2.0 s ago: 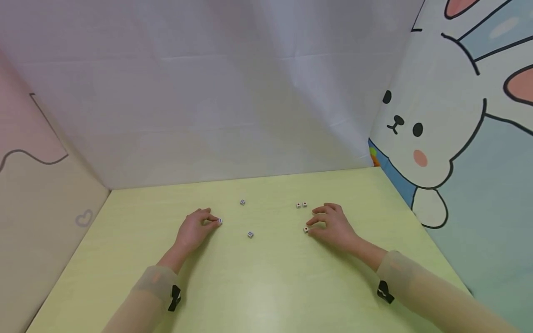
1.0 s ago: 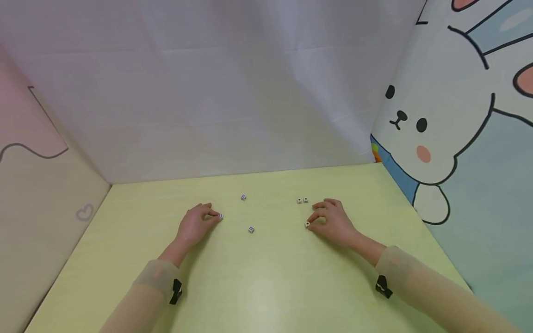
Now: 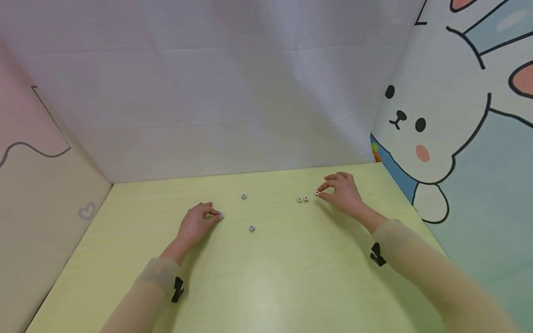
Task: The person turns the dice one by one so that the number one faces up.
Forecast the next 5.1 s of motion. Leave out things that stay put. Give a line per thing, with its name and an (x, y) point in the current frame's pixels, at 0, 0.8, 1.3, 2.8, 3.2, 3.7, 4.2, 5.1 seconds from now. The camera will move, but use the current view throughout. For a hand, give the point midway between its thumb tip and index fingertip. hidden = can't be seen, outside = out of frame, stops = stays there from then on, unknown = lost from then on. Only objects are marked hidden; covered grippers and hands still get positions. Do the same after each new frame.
right hand: (318, 194) (314, 197) (314, 198) (308, 195) (280, 212) (260, 229) (251, 229) (253, 228)

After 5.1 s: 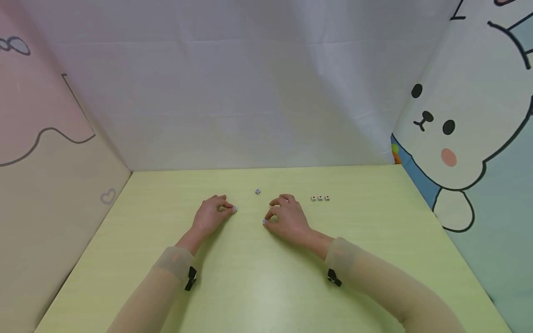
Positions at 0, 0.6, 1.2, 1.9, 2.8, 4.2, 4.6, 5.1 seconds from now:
small white die: (265, 222) (301, 213) (320, 223) stops
right hand: (265, 223) (301, 216) (320, 224) (319, 226) (325, 223) (320, 226) stops

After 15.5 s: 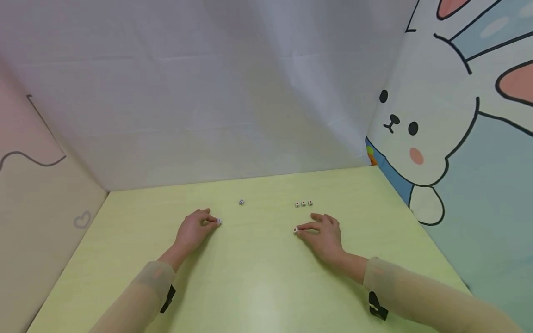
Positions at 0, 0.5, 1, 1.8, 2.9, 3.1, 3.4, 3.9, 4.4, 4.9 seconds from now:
small white die: (296, 230) (295, 232) (295, 234) (298, 233) (298, 234) (297, 234) (297, 235) (298, 234) (307, 224) (321, 204)
right hand: (297, 232) (296, 234) (296, 235) (300, 235) (299, 235) (298, 236) (298, 236) (299, 235) (308, 225) (322, 205)

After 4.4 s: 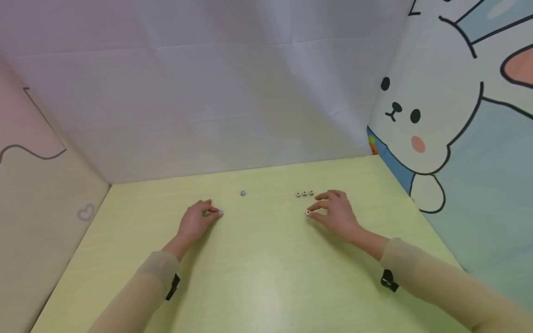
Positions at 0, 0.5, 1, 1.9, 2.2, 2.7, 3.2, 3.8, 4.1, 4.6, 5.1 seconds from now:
small white die: (307, 213) (321, 193) (325, 182) (324, 187) (320, 189) (318, 191) stops
right hand: (308, 214) (323, 194) (327, 183) (324, 187) (321, 188) (319, 190) (318, 191) (320, 191) (320, 191) (321, 186) (322, 185)

